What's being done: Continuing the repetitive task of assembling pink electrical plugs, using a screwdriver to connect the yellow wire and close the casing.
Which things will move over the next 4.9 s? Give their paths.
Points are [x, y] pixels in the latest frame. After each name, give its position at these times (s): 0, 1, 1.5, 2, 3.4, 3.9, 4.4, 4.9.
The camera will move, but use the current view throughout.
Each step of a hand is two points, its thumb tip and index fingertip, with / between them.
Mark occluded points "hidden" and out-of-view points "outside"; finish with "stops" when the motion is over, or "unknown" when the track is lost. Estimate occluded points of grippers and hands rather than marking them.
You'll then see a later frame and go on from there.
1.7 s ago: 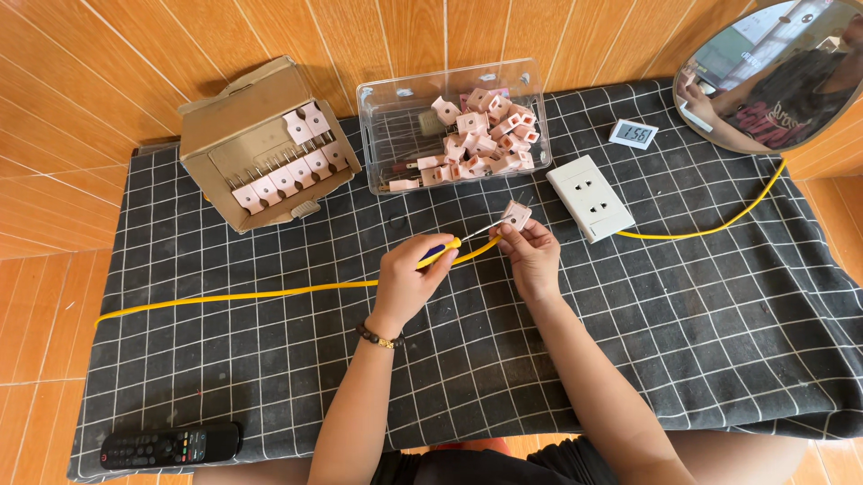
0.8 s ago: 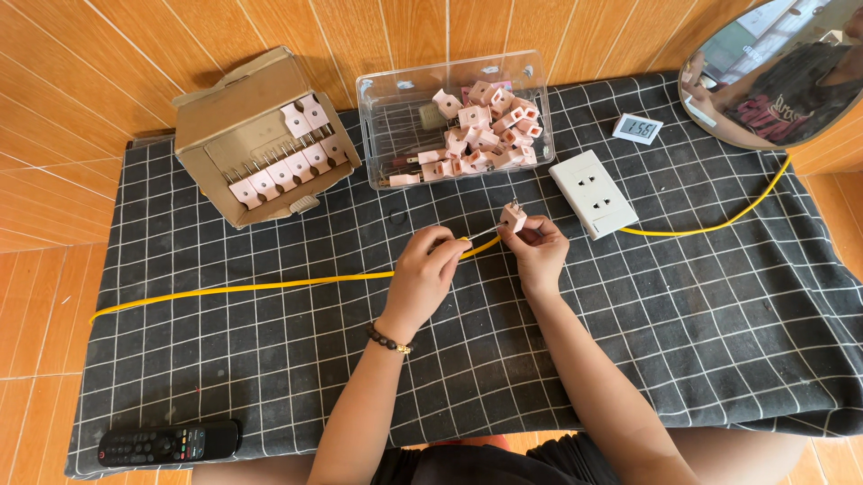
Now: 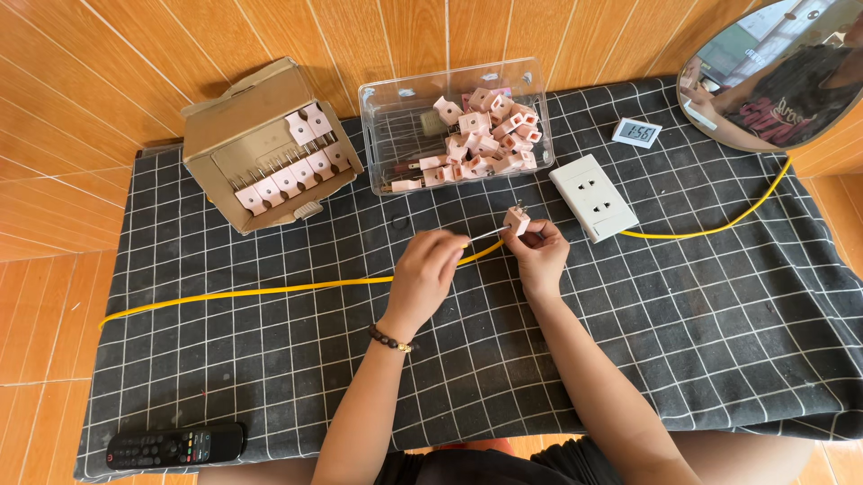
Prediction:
left hand: [458, 249]/[465, 237] [458, 250]/[466, 240] [457, 247]/[465, 234] [461, 247]/[466, 236] [449, 244]/[450, 233] [472, 260]/[471, 246] [478, 261]/[470, 254] [471, 258]/[473, 245]
right hand: [500, 231]/[517, 229] [499, 230]/[516, 228] [499, 229]/[516, 225] [498, 229]/[513, 224] [523, 216]/[509, 204] [538, 211]/[512, 208] [535, 215]/[513, 210] [528, 219]/[514, 214]

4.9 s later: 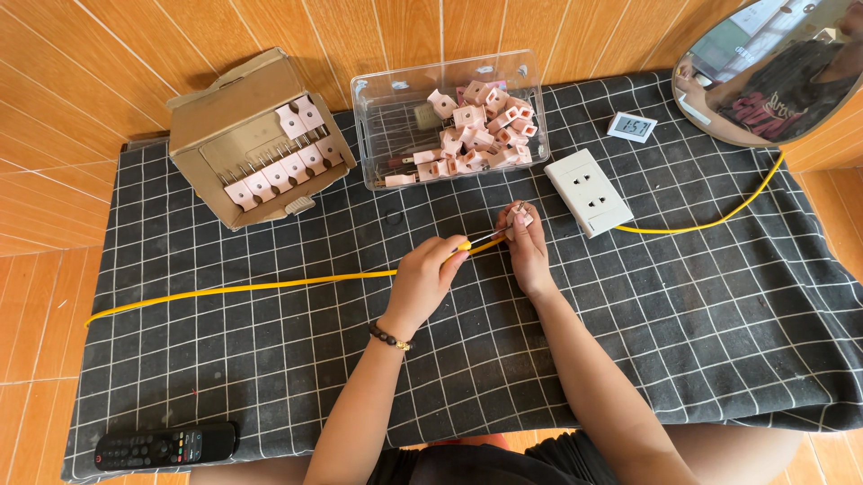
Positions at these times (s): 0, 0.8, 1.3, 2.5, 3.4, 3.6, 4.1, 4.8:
yellow and blue screwdriver: [465, 245] [398, 230] stops
pink plug on a yellow cord: [519, 220] [508, 221] [489, 240] [446, 233] [459, 240] stops
white double socket with yellow cord: [588, 191] [588, 191] [588, 191] [513, 228] [481, 246] stops
left hand: [465, 253]/[466, 240] [470, 253]/[470, 245] [482, 257]/[475, 221] [454, 241]/[444, 222] [473, 245]/[464, 231] [474, 245]/[466, 229] [473, 271]/[463, 215] [474, 271]/[462, 216]
right hand: [521, 213]/[508, 208] [524, 209]/[502, 198] [506, 217]/[479, 237] [508, 254]/[518, 246] [456, 287]/[458, 278] [480, 269]/[478, 268] [479, 242]/[493, 202] [473, 268]/[483, 211]

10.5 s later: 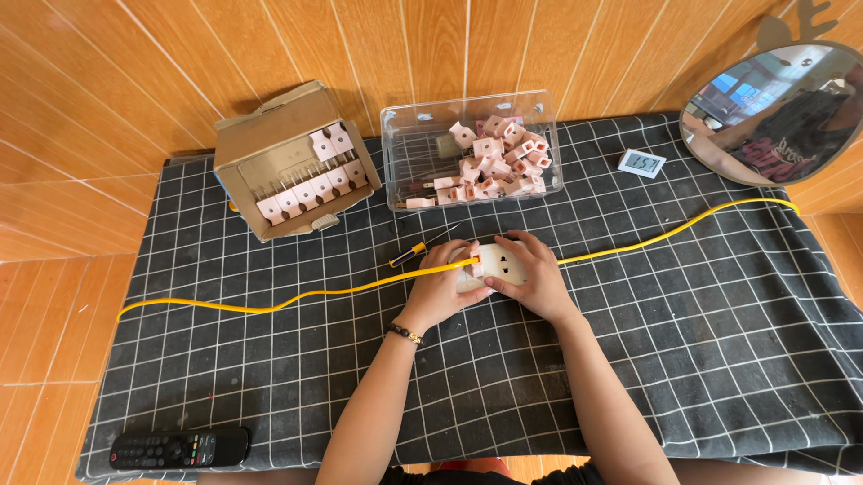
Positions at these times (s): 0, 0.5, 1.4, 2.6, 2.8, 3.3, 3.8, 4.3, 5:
pink plug on a yellow cord: [476, 265] [476, 265] [476, 265] [477, 260] [476, 262] [519, 253] [508, 256] stops
right hand: [486, 283]/[497, 237] [486, 283]/[498, 235] [485, 284]/[498, 235] [467, 286]/[475, 246] [470, 279]/[477, 252] [512, 261]/[513, 244] [506, 265]/[505, 249] [498, 278]/[512, 230] [493, 290]/[510, 226]

